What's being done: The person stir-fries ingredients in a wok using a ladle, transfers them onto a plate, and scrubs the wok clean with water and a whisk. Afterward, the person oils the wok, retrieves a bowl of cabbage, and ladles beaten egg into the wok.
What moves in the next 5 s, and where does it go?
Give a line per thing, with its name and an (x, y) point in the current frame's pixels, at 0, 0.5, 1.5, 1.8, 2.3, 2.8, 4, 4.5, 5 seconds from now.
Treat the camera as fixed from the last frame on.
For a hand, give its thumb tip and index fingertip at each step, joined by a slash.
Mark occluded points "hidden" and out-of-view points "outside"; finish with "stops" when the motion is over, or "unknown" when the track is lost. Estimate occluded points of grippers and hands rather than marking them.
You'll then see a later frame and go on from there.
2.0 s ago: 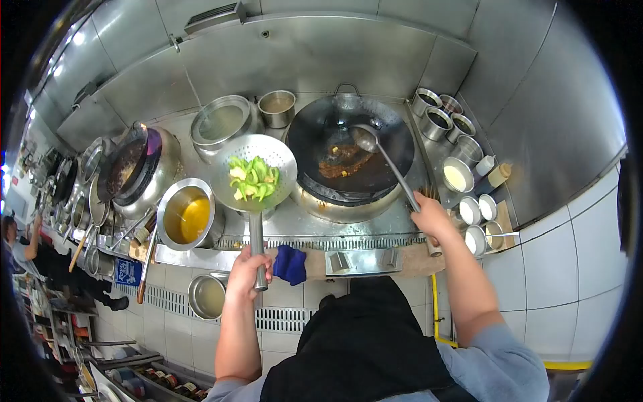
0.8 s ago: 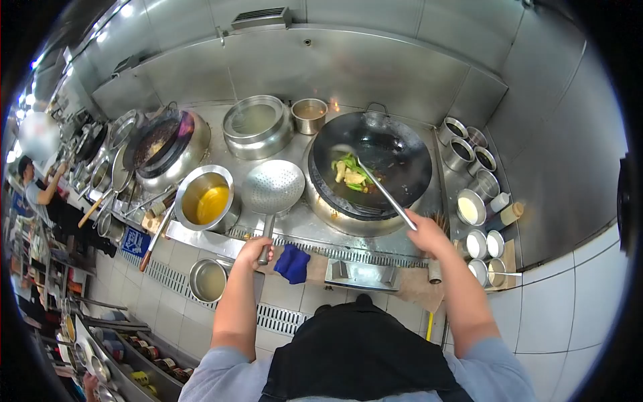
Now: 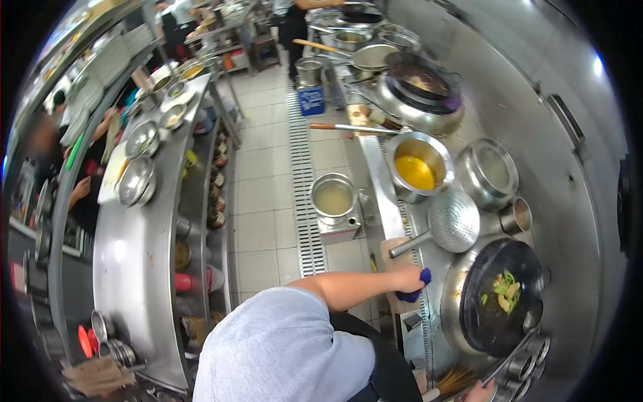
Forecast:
black wok: (505, 297) (505, 297) (507, 302) (501, 303) (503, 307) (506, 304) (507, 315) (511, 316) (514, 300)
steel ladle with wooden grip: (515, 352) (498, 343) (483, 368) (497, 351) (492, 361) (496, 352) (504, 349) (501, 351) (493, 366)
blue cloth: (414, 286) (419, 295) (472, 334) (472, 340) (476, 348) (472, 329) (456, 330) (468, 330) (477, 318)
green pepper and meat pieces: (505, 291) (493, 292) (500, 297) (492, 296) (499, 301) (504, 290) (517, 304) (517, 311) (507, 295)
left hand: (420, 286)/(415, 280) (423, 286)/(432, 291) (479, 327)/(478, 328) (480, 331)/(477, 336) (485, 336)/(484, 338) (481, 324)/(479, 326) (462, 329)/(459, 330) (475, 324)/(473, 328) (489, 311)/(479, 319)
right hand: (470, 384)/(487, 369) (458, 393)/(474, 379) outside (477, 400)/(492, 383) outside/(492, 388) (474, 400)/(487, 387) (466, 399)/(484, 384) (470, 401)/(488, 385) outside/(478, 393)

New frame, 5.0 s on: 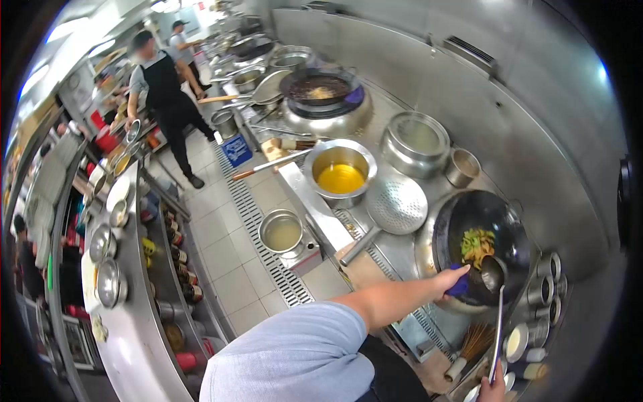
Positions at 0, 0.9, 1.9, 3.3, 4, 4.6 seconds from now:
black wok: (486, 246) (480, 246) (495, 259) (486, 270) (494, 266) (499, 264)
steel ladle with wooden grip: (499, 315) (363, 194) (489, 323) (507, 299) (493, 310) (510, 332)
blue cloth: (457, 280) (360, 302) (449, 296) (422, 311) (446, 296) (448, 290)
green pepper and meat pieces: (477, 245) (477, 245) (488, 251) (504, 241) (498, 251) (490, 253)
left hand: (467, 268)/(461, 281) (368, 291)/(373, 297) (456, 285)/(457, 286) (435, 301)/(437, 298) (455, 283)/(452, 289) (458, 281)/(457, 286)
right hand: (482, 369)/(498, 345) (378, 236)/(378, 212) (475, 400)/(494, 372) (487, 367)/(503, 343) (485, 374)/(499, 349) (497, 376)/(497, 368)

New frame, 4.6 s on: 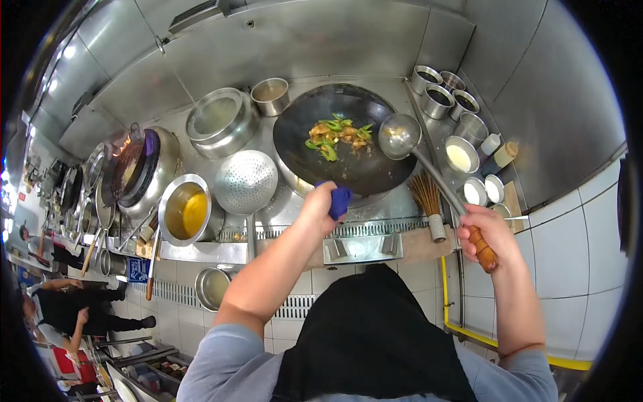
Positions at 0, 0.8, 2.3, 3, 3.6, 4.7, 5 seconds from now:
black wok: (344, 141) (389, 295) outside outside outside outside outside
steel ladle with wooden grip: (432, 172) (432, 247) outside outside outside outside outside
blue cloth: (339, 201) (383, 315) outside outside outside outside outside
green pepper and meat pieces: (339, 136) (356, 272) outside outside outside outside outside
left hand: (337, 186)/(342, 190) (379, 305)/(382, 306) outside outside outside outside outside
right hand: (465, 218)/(460, 205) (493, 257)/(473, 254) outside outside (367, 397)/outside outside outside

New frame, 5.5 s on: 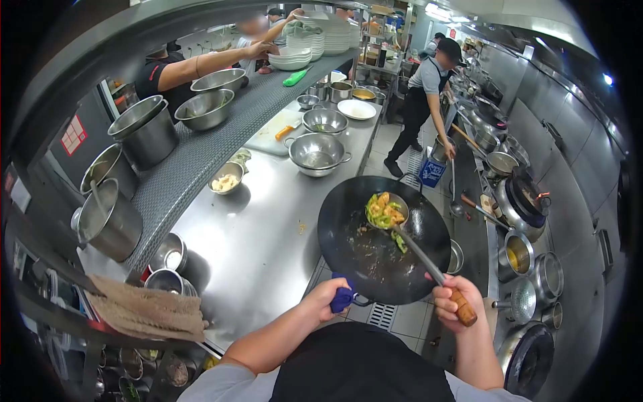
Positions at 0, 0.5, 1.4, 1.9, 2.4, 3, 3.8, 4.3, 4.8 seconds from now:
black wok: (384, 240) (399, 179) (397, 134) (394, 132) (392, 127) (402, 132) (400, 142) (406, 145) (408, 138)
steel ladle with wooden grip: (415, 250) (416, 157) (368, 91) (366, 95) (387, 90) (418, 128) (440, 151) (420, 148) (443, 156)
blue cloth: (343, 296) (372, 221) (390, 166) (386, 162) (382, 155) (398, 162) (393, 171) (394, 168) (396, 165)
green pepper and meat pieces: (384, 211) (387, 146) (353, 101) (349, 108) stops
left hand: (348, 284)/(349, 288) (377, 211)/(378, 214) (391, 160)/(393, 161) (387, 156)/(389, 157) (383, 149)/(385, 150) (398, 156)/(399, 156) (393, 166)/(394, 165) (396, 162)/(396, 163) (399, 160)/(399, 160)
right hand: (450, 280)/(432, 274) (440, 174)/(430, 171) (373, 92)/(374, 93) (377, 107)/(379, 107) (399, 96)/(400, 98) (426, 136)/(427, 137) (455, 156)/(454, 159) (444, 167)/(434, 167) (460, 165)/(458, 165)

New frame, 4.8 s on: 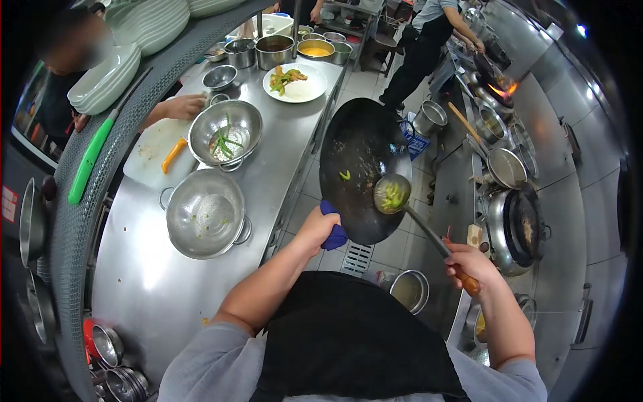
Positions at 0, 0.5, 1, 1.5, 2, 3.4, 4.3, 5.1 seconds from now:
black wok: (365, 171) (356, 166) (346, 163) (333, 149) (332, 158) (441, 398) outside outside
steel ladle with wooden grip: (423, 227) (374, 141) (303, 75) (298, 70) (308, 73) outside outside (512, 383)
blue cloth: (334, 230) (326, 209) (311, 217) (299, 207) (304, 219) outside outside (439, 386)
left hand: (339, 220)/(342, 216) (330, 197)/(336, 193) (312, 203)/(317, 197) (297, 192)/(304, 187) (301, 205)/(307, 200) outside outside (434, 394)/(438, 389)
right hand: (448, 259)/(445, 256) (417, 180)/(401, 173) (318, 101)/(321, 95) (323, 103)/(322, 84) (315, 92)/(315, 96) outside outside (511, 390)/(510, 393)

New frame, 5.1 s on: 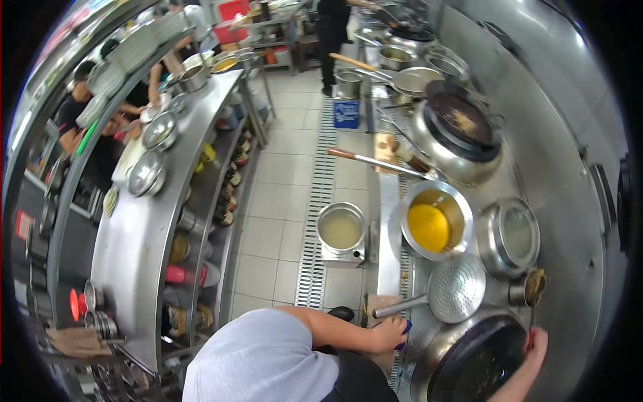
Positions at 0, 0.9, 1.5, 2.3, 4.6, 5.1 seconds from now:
steel ladle with wooden grip: (532, 317) (542, 280) (536, 320) (500, 401) hidden hidden
blue cloth: (403, 333) (389, 334) stops
left hand: (392, 342)/(398, 335) (333, 328)/(330, 321) (341, 378)/(347, 377) (317, 353)/(321, 348) unknown
right hand: (533, 328)/(534, 333) (527, 304)/(524, 306) (542, 347)/(534, 335) outside unknown

